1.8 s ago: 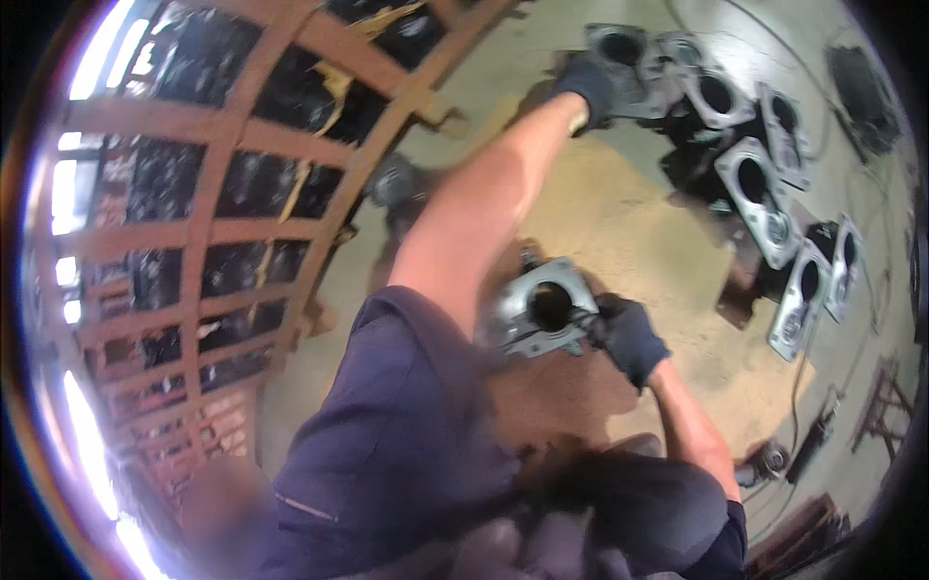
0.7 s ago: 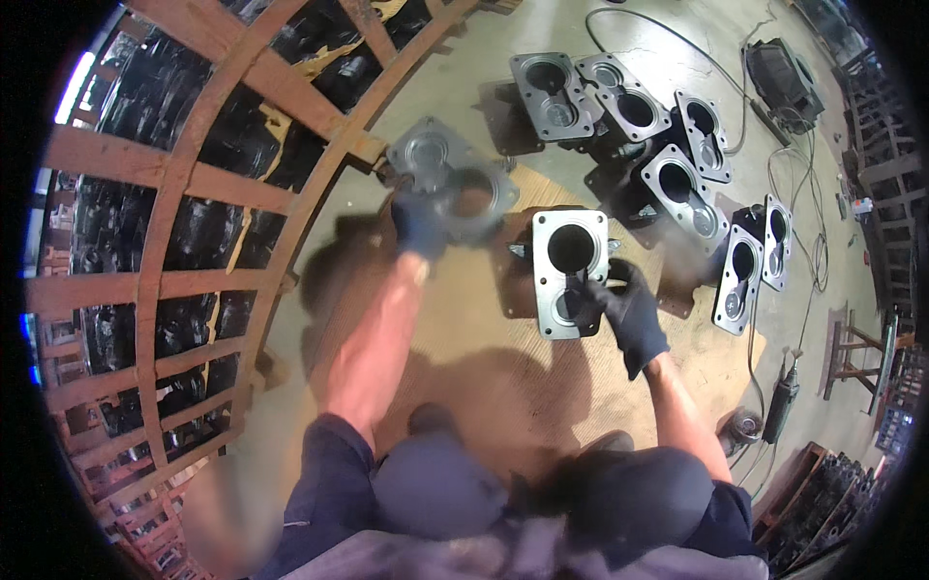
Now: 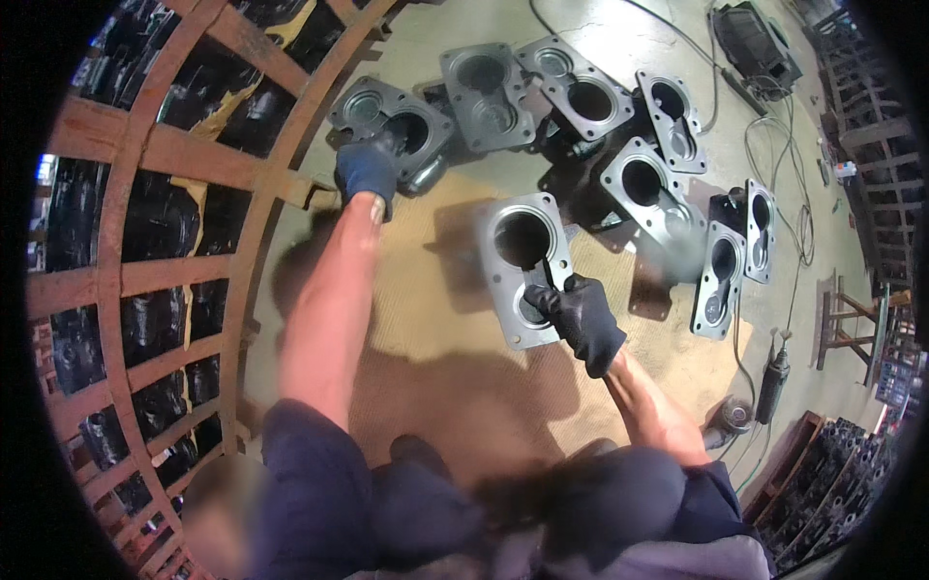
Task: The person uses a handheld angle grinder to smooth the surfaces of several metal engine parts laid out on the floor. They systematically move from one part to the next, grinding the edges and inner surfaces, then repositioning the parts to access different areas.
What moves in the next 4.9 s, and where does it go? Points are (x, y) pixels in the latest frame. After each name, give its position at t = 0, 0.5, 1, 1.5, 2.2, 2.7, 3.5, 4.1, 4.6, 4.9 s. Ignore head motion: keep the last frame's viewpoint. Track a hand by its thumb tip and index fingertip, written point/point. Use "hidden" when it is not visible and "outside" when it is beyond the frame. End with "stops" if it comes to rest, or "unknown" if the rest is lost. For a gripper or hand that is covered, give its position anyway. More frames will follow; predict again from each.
gray cast metal engine housing: (389, 130) (383, 129) (417, 131) (384, 129) stops
gray cast metal engine housing: (525, 270) (548, 201) (556, 204) stops
angle grinder with wire cup brush: (726, 425) (726, 425) (726, 425) (700, 436) (708, 433) (807, 356) (866, 352) (791, 271) (772, 213) (752, 201)
left hand: (384, 136)/(378, 142) (374, 136)/(370, 130) (399, 124)/(385, 109) (471, 102)/(482, 74) (541, 75)/(523, 49) (794, 89)/(786, 40) (760, 356)/(762, 343) (751, 312)/(753, 251) (764, 328)/(778, 286) (752, 308)/(758, 270)
right hand: (534, 291)/(539, 301) (555, 223)/(552, 232) (636, 327)/(632, 325) (703, 434)/(699, 435) (696, 399)/(689, 395) (795, 326)/(786, 313) (883, 265)/(863, 244) (818, 260)/(807, 220) (796, 205)/(765, 205) (782, 185)/(749, 190)

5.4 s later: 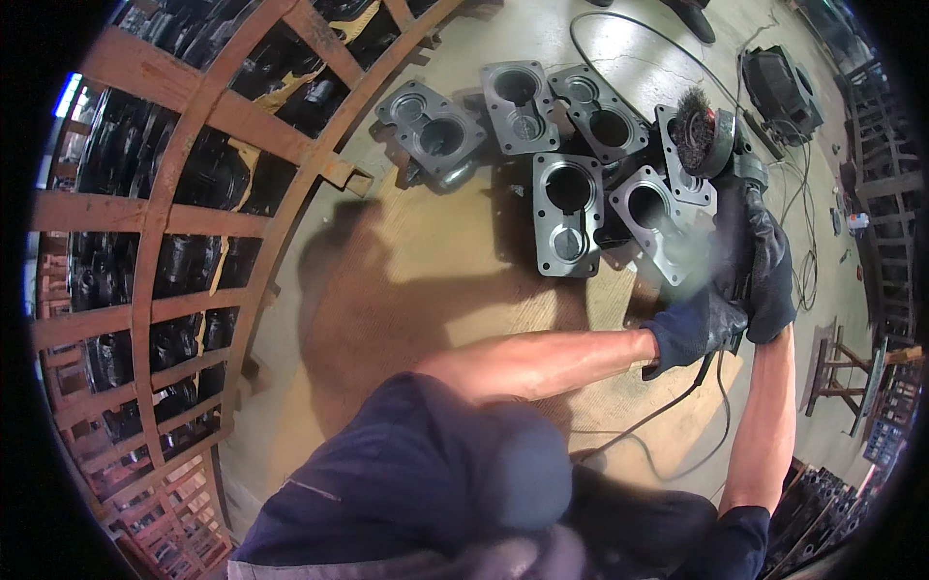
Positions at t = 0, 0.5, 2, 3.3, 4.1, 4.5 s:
angle grinder with wire cup brush: (732, 215) (715, 204) (684, 181) (598, 189) (761, 317) (806, 318)
left hand: (734, 322)/(740, 296) (729, 304)/(727, 312) (712, 283)/(714, 261) (631, 266)/(640, 253) (707, 385)/(709, 372) (761, 377)/(755, 363)
right hand: (755, 197)/(727, 208) (734, 192)/(713, 205) (698, 177)/(672, 174) (587, 206)/(608, 191) (755, 327)/(758, 304) (736, 364)/(739, 355)

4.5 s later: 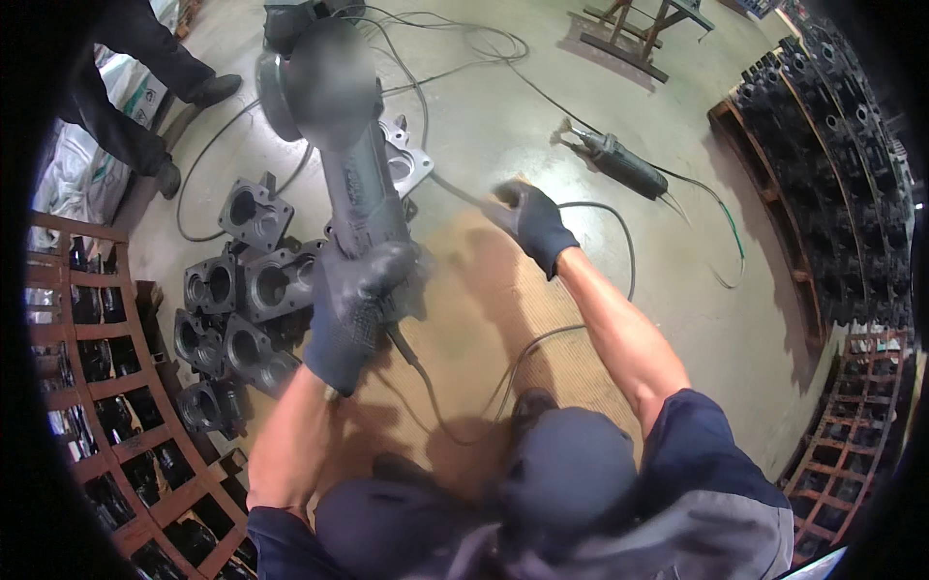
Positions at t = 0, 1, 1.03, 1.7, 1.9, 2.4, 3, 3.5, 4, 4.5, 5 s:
angle grinder with wire cup brush: (353, 159) (508, 180) (501, 184) (491, 149) (495, 147) (506, 147) (520, 136) (516, 128) (503, 96) (478, 104) (478, 104)
left hand: (403, 255)/(402, 245) (543, 225)/(533, 231) (541, 227)/(530, 232) (535, 173)/(524, 183) (530, 163)/(528, 191) (534, 225)/(525, 212) (570, 254)/(573, 235) (304, 314)/(313, 287) (273, 349)/(270, 313) (320, 372)/(292, 337) (319, 361)/(309, 343)
right hand: (481, 210)/(486, 193) (590, 183)/(594, 182) (592, 179)/(593, 180) (605, 160)/(622, 140) (601, 159)/(617, 141) (559, 240)/(564, 222) (581, 176)/(585, 158) (547, 153)/(553, 126) (544, 113)/(553, 90) (510, 232)/(507, 205) (498, 255)/(495, 240)

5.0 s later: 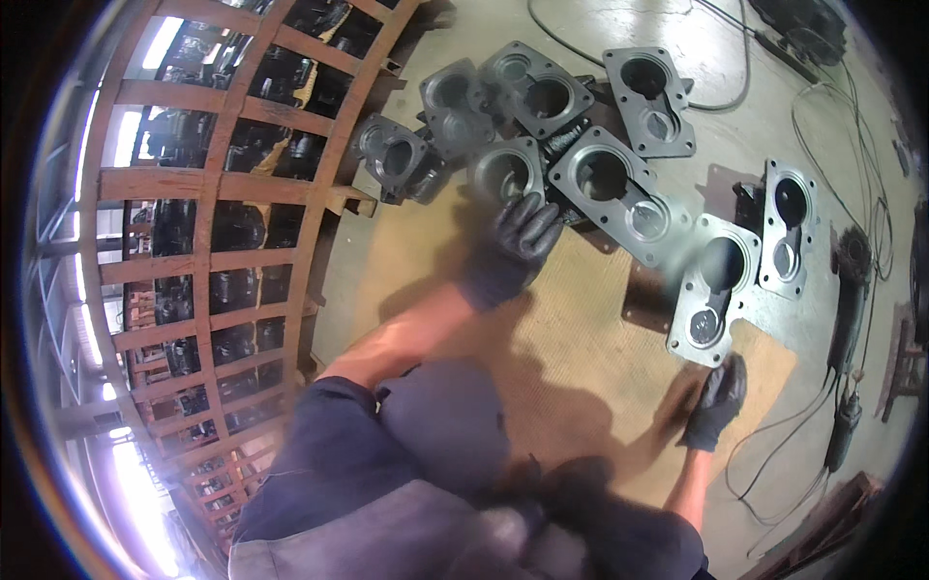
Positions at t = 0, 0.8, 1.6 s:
gray cast metal engine housing: (713, 289) (708, 286) (739, 235)
left hand: (541, 252)/(554, 232) (732, 114)/(728, 99) (769, 72)/(768, 59)
right hand: (720, 369)/(731, 357) (707, 324)/(697, 331) (747, 288)/(740, 268)

